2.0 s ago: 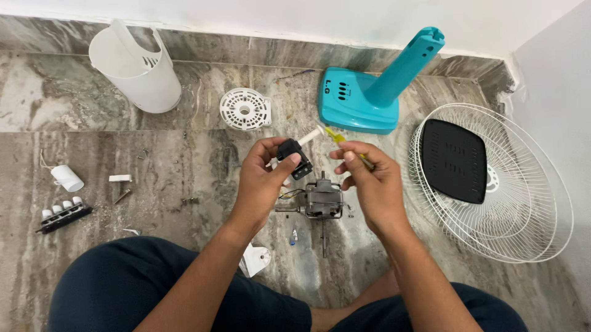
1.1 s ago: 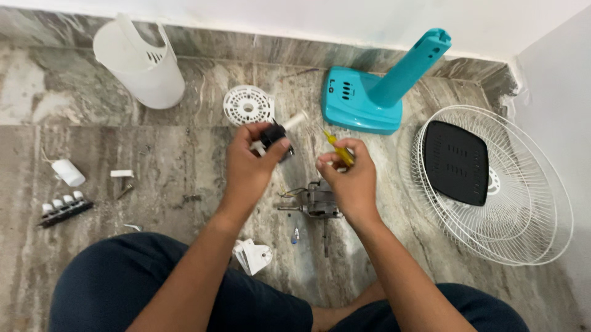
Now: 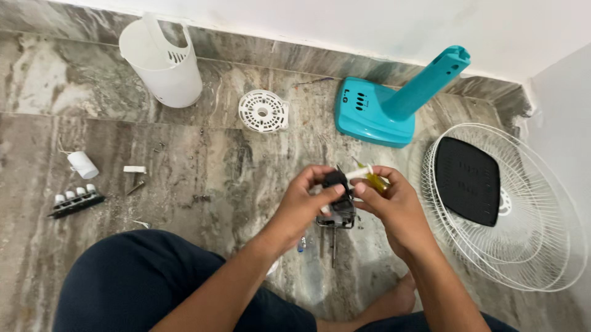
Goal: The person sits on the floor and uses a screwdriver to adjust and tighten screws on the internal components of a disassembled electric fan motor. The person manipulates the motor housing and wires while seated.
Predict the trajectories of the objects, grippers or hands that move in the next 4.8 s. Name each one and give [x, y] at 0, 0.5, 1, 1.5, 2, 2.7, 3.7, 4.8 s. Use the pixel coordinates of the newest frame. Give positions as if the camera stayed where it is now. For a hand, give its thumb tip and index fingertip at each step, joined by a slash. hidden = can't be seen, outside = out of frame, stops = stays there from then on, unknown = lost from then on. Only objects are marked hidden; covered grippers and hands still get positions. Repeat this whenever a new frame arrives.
black plastic gearbox housing: [335, 186] [332, 180] [331, 182] [332, 183] [330, 182] [330, 179] [326, 167] [340, 177]
black gearbox cover with white pin: [345, 178] [344, 177] [344, 180] [343, 181] [342, 179] [356, 168] [367, 162] [383, 161]
yellow screwdriver: [371, 177] [362, 172] [351, 164] [354, 175] [354, 175] [375, 171] [386, 171] [403, 168]
left hand: [339, 187]/[333, 172] [335, 190]/[334, 170] [329, 190]/[336, 170] [327, 187]/[336, 168] [327, 189]/[334, 166] [322, 176]/[329, 159] [311, 165]/[326, 150] [343, 201]/[337, 154]
right hand: [359, 186]/[365, 171] [343, 199]/[355, 169] [342, 198]/[349, 178] [338, 199]/[351, 177] [337, 202]/[350, 176] [358, 190]/[369, 168] [367, 186]/[380, 162] [380, 187]/[400, 163]

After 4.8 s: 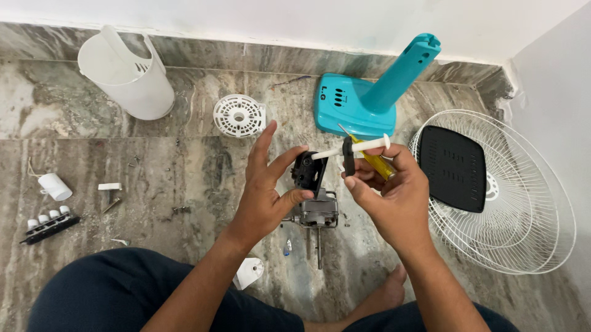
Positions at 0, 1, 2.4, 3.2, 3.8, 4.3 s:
black gearbox cover with white pin: [350, 152] [364, 154] [333, 159] [325, 160] [317, 168] [314, 172]
yellow screwdriver: [371, 158] [349, 157] [352, 162] [346, 164] [333, 178] [331, 183]
left hand: [313, 197]/[304, 150] [310, 191]/[294, 144] [314, 191]/[299, 146] [314, 188]/[294, 148] [310, 193]/[295, 155] [310, 196]/[307, 161]
right hand: [350, 179]/[368, 153] [384, 167]/[362, 152] [330, 184]/[345, 159] [323, 185]/[340, 159] [315, 194]/[323, 172] [313, 199]/[317, 178]

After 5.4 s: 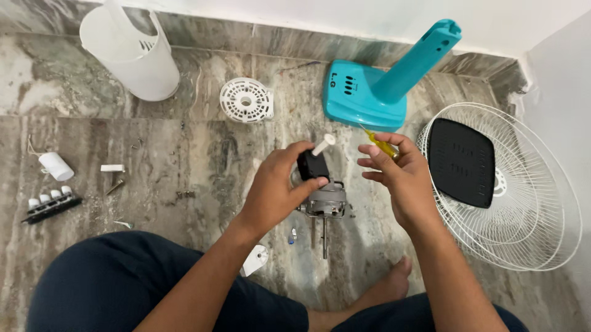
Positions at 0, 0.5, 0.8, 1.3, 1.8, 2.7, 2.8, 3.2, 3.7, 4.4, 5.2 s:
black plastic gearbox housing: [313, 167] [303, 164] [303, 172] [303, 172] [294, 157] [314, 163] [317, 164] [319, 174] [318, 160] [320, 176] [325, 181]
black gearbox cover with white pin: [317, 158] [308, 158] [307, 164] [304, 162] [290, 147] [313, 153] [317, 155] [325, 163] [329, 151] [331, 169] [336, 167]
yellow screwdriver: [380, 144] [360, 175] [340, 177] [341, 175] [346, 153] [357, 148] [356, 145] [337, 162] [344, 169] [333, 162] [347, 176]
metal fan motor with wires: [325, 199] [325, 199] [325, 200] [323, 197] [322, 178] [325, 183] [327, 184] [327, 191] [329, 192] [329, 195] [335, 200]
left hand: [325, 181]/[311, 144] [315, 176]/[301, 144] [316, 181]/[300, 156] [315, 173]/[297, 157] [298, 149]/[290, 147] [323, 170]/[310, 142] [326, 175]/[316, 145] [334, 188]/[323, 151] [328, 178]/[326, 137] [327, 194]/[336, 155] [316, 214]/[336, 156]
right hand: [373, 149]/[375, 138] [336, 182]/[351, 168] [319, 209]/[336, 170] [319, 200]/[337, 171] [320, 194]/[343, 153] [317, 195]/[348, 158] [317, 197]/[348, 155] [318, 201]/[335, 166] [319, 204]/[332, 168] [321, 205]/[324, 166] [334, 212]/[336, 165]

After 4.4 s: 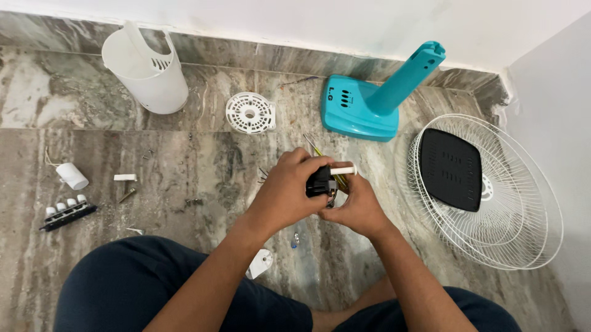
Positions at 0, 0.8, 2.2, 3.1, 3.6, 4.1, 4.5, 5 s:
black plastic gearbox housing: [319, 181] [324, 186] [335, 182] [329, 173] [342, 165] [334, 174] [330, 181] [331, 182]
black gearbox cover with white pin: [329, 174] [334, 173] [338, 168] [328, 159] [344, 152] [332, 161] [325, 168] [326, 168]
yellow screwdriver: [331, 169] [344, 181] [350, 172] [353, 173] [362, 173] [360, 175] [348, 177] [361, 167]
left hand: [326, 198]/[333, 161] [316, 217]/[333, 162] [325, 209]/[331, 162] [309, 182]/[315, 159] [333, 206]/[315, 162] [324, 209]/[316, 155] [316, 212]/[312, 157] [318, 212]/[310, 141]
right hand: [320, 209]/[323, 172] [333, 215]/[334, 171] [337, 209]/[337, 167] [337, 197]/[335, 175] [346, 187]/[348, 175] [347, 200]/[349, 169] [347, 205]/[341, 172] [363, 196]/[359, 165]

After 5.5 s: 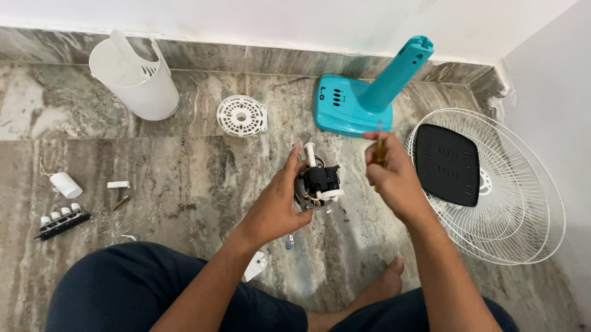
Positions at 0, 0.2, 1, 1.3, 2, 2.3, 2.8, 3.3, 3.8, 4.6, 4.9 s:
black plastic gearbox housing: [322, 181] [329, 179] [325, 181] [326, 182] [334, 169] [342, 168] [326, 173] [324, 175] [326, 178] [328, 174] [316, 168]
black gearbox cover with white pin: [315, 168] [322, 168] [317, 171] [315, 172] [340, 160] [347, 159] [328, 163] [325, 164] [326, 164] [328, 160] [317, 153]
yellow screwdriver: [380, 152] [356, 175] [347, 177] [345, 177] [349, 164] [359, 161] [340, 167] [340, 167] [353, 170] stops
metal fan motor with wires: [311, 190] [315, 192] [310, 192] [310, 193] [324, 192] [328, 191] [316, 194] [316, 196] [313, 192] [313, 191] [308, 188]
left hand: [313, 210]/[295, 143] [326, 214]/[294, 146] [321, 215]/[305, 171] [323, 217]/[307, 173] [337, 216]/[313, 155] [302, 200]/[313, 171] [319, 210]/[311, 159] [330, 214]/[317, 153] [329, 206]/[322, 163] [323, 206]/[326, 153] [313, 197]/[313, 145]
right hand: [365, 168]/[364, 141] [329, 190]/[336, 158] [318, 199]/[317, 169] [318, 199]/[321, 173] [317, 172]/[349, 172] [327, 168]/[353, 175] [311, 183]/[338, 176] [311, 184]/[334, 178] [332, 175]/[328, 175] [335, 166]/[329, 170] [335, 166]/[326, 167]

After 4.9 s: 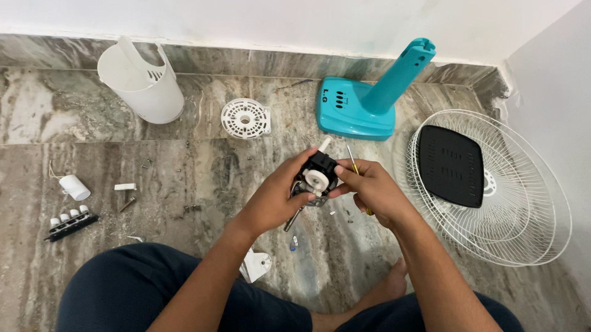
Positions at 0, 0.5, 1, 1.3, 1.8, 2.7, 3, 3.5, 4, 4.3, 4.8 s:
black plastic gearbox housing: [319, 171] [317, 172] [304, 171] [308, 179] [314, 176] [318, 177] [330, 182] [334, 185] [331, 182] [330, 180] [324, 176]
black gearbox cover with white pin: [320, 156] [319, 156] [310, 159] [314, 165] [322, 165] [327, 165] [336, 170] [338, 175] [333, 171] [332, 169] [325, 164]
yellow screwdriver: [357, 172] [356, 171] [348, 175] [346, 180] [343, 174] [354, 172] [363, 174] [356, 182] [358, 179] [358, 174] [349, 168]
left hand: [317, 199]/[316, 147] [311, 200]/[314, 150] [298, 195]/[300, 150] [300, 200]/[300, 150] [299, 198]/[309, 145] [308, 200]/[316, 152] [318, 209]/[316, 155] [322, 211]/[317, 158] [326, 210]/[318, 157] [326, 210]/[317, 157] [321, 205]/[311, 159]
right hand: [338, 168]/[329, 169] [336, 180]/[331, 175] [331, 188]/[320, 177] [332, 198]/[320, 179] [321, 184]/[323, 179] [334, 179]/[336, 182] [345, 186]/[339, 181] [331, 206]/[344, 189] [334, 201]/[340, 183] [330, 194]/[342, 185] [322, 181]/[335, 177]

